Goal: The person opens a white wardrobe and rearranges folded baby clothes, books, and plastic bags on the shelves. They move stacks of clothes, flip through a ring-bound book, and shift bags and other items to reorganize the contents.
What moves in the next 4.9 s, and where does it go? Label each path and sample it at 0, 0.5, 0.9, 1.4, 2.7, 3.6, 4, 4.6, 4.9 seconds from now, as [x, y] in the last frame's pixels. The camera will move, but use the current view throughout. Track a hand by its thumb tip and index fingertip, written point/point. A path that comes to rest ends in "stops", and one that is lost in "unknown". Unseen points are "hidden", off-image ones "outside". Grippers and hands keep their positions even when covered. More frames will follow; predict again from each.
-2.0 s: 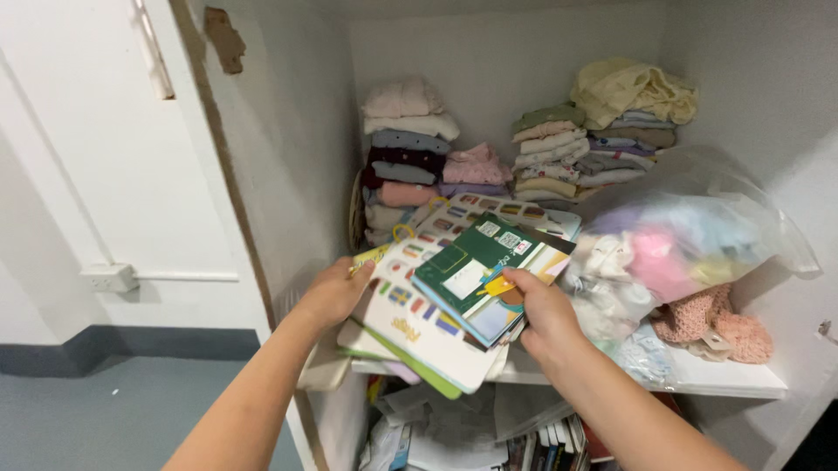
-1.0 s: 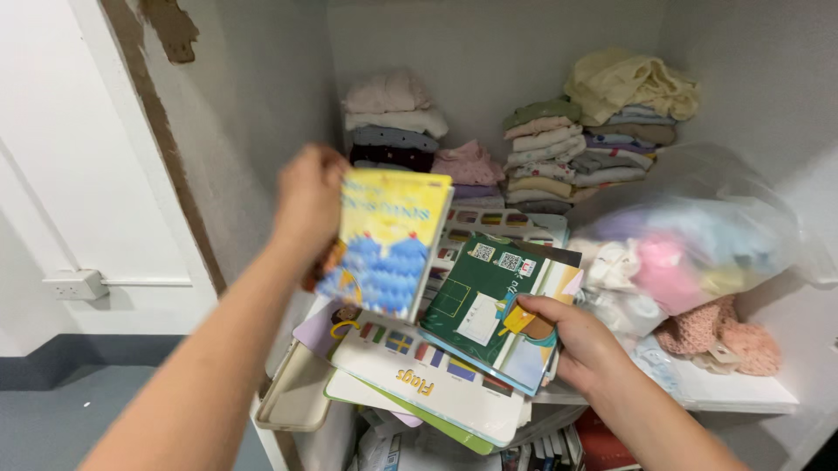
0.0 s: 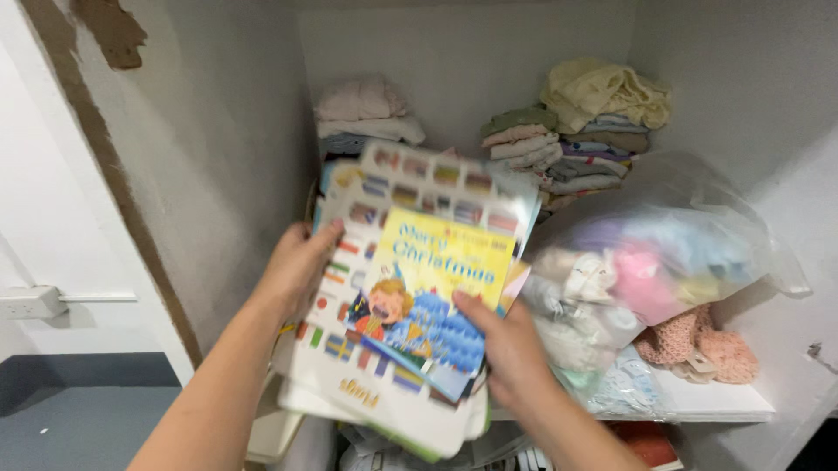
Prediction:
stack of books with ring-bound Flags book: [406, 294] [409, 240] [423, 239] [473, 235] outside outside outside outside outside
yellow Merry Christmas book: [435, 290] [428, 275] [433, 281] [505, 240] outside outside outside hidden hidden
red Revival book: [644, 442] [644, 442] [644, 442] [644, 442] [644, 442] [671, 444] [651, 433] [620, 411] [610, 402]
left hand: [335, 220]/[332, 231] [338, 190]/[311, 175] [363, 247]/[347, 243] [414, 252]/[420, 226] outside outside outside [652, 463]/[670, 448] [650, 449]/[666, 445]
right hand: [458, 297]/[454, 284] [459, 270]/[459, 250] [461, 279]/[465, 266] [533, 233]/[537, 220] outside outside outside [676, 452]/[672, 416] outside

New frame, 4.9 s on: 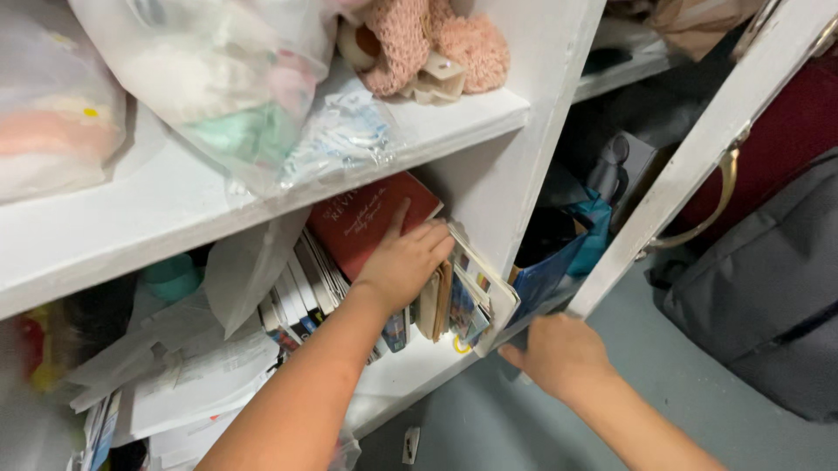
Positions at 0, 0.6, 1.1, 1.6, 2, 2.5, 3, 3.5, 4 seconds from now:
stack of books with ring-bound Flags book: [479, 298] [471, 274] [464, 270] [438, 294] [438, 294] hidden hidden hidden hidden
red Revival book: [371, 220] [378, 214] [375, 215] [364, 215] [352, 267] stops
left hand: [427, 257]/[443, 245] [437, 261]/[455, 246] [437, 257]/[458, 241] [417, 268]/[455, 239] outside outside outside outside outside
right hand: [500, 349]/[539, 349] [469, 310]/[475, 312] [457, 314]/[468, 293] [495, 308]/[488, 268] [330, 136]/[347, 96] outside outside outside outside

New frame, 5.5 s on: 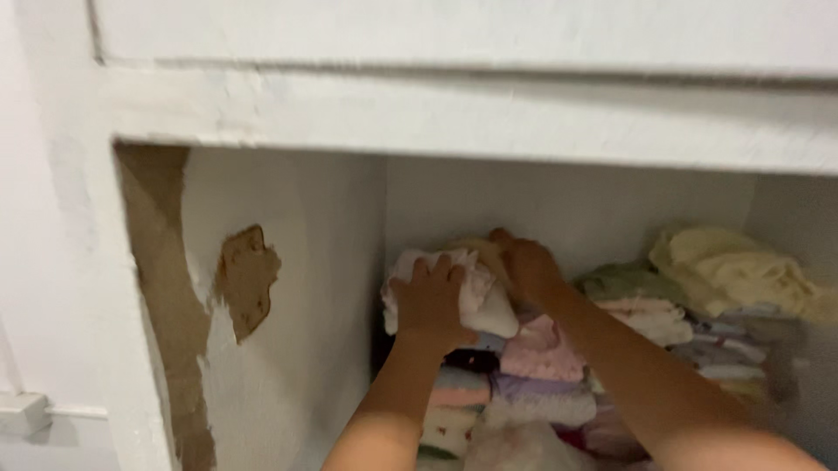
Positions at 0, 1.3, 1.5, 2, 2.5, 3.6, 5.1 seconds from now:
daisy-print bag of clothes: [524, 445] outside outside outside outside outside outside
left hand: [472, 345]/[456, 268] outside outside outside/[423, 458] outside/[517, 463] outside/[348, 463] outside
right hand: [506, 260]/[504, 242] outside/[587, 451] outside outside outside/[503, 465] outside outside

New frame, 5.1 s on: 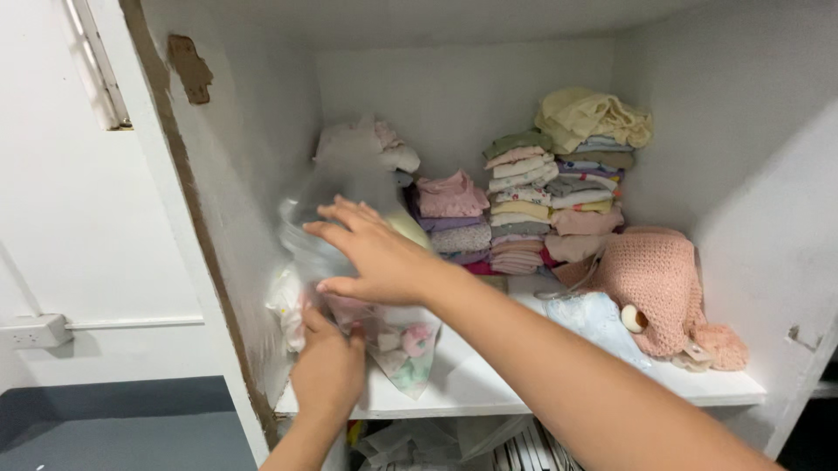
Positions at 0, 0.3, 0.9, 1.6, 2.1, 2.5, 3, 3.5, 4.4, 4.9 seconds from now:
large clear bag of pastel baby socks: [367, 275] [350, 259] [337, 255] stops
pack of blue face masks: [589, 324] [589, 324] [584, 349] [720, 394] outside outside outside outside outside outside
left hand: [365, 329]/[321, 311] [402, 329]/[399, 279] [337, 243]/[330, 222] [607, 342]/[602, 319] [746, 423]/[737, 372] outside outside outside/[828, 432] outside outside/[832, 284]
right hand: [330, 288]/[314, 229] [392, 286]/[418, 241] [534, 323]/[548, 280] [699, 320]/[718, 296] outside unknown

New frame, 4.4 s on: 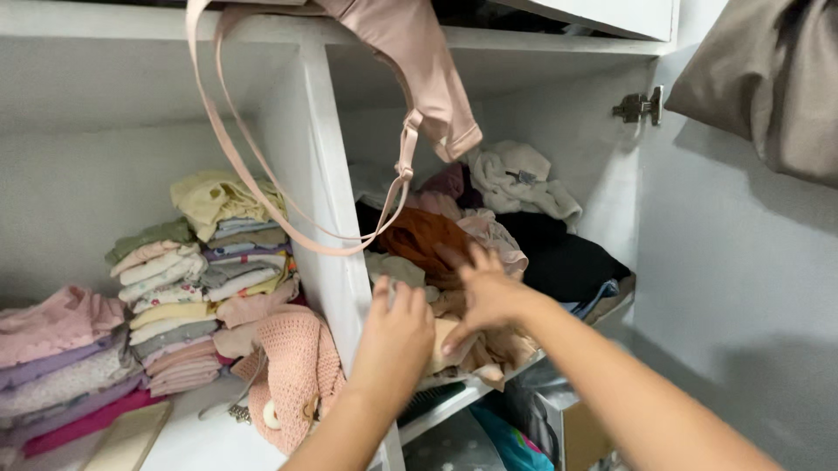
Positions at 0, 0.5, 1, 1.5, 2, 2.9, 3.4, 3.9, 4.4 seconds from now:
bundle of beige, yellow and mauve underwear: [452, 321] [447, 295] [495, 264] [516, 314] outside outside [145, 460] [121, 467] [121, 467]
left hand: [416, 336]/[410, 308] [408, 333]/[404, 326] [476, 289]/[474, 311] [479, 312]/[506, 314] outside [19, 468]/outside outside outside outside
right hand: [451, 356]/[445, 251] [451, 299]/[452, 278] [521, 256]/[512, 238] [535, 315]/[518, 303] outside [210, 437]/[251, 400] outside/[291, 444] outside outside

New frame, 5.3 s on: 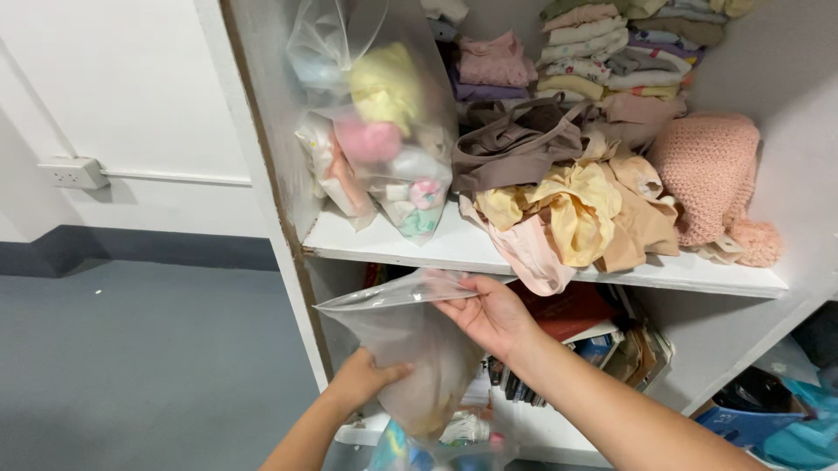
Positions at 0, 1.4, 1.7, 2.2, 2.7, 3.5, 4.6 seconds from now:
frosted zip bag of white and mustard clothes: [412, 353] [451, 426] [427, 389] hidden hidden hidden hidden
red Revival book: [566, 311] [566, 311] [566, 311] [566, 311] [463, 332] [455, 333] [572, 304]
left hand: [410, 366]/[401, 347] [398, 404]/[405, 402] [422, 358]/[427, 351] [398, 330]/[392, 312] [395, 345]/[390, 329] [428, 375]/[415, 378] [394, 300]/[381, 288]
right hand: [464, 284]/[442, 275] [432, 404]/[421, 355] [433, 391]/[433, 363] [482, 296]/[477, 275] [470, 313]/[471, 283] [472, 332]/[474, 300] [604, 299]/[614, 280]

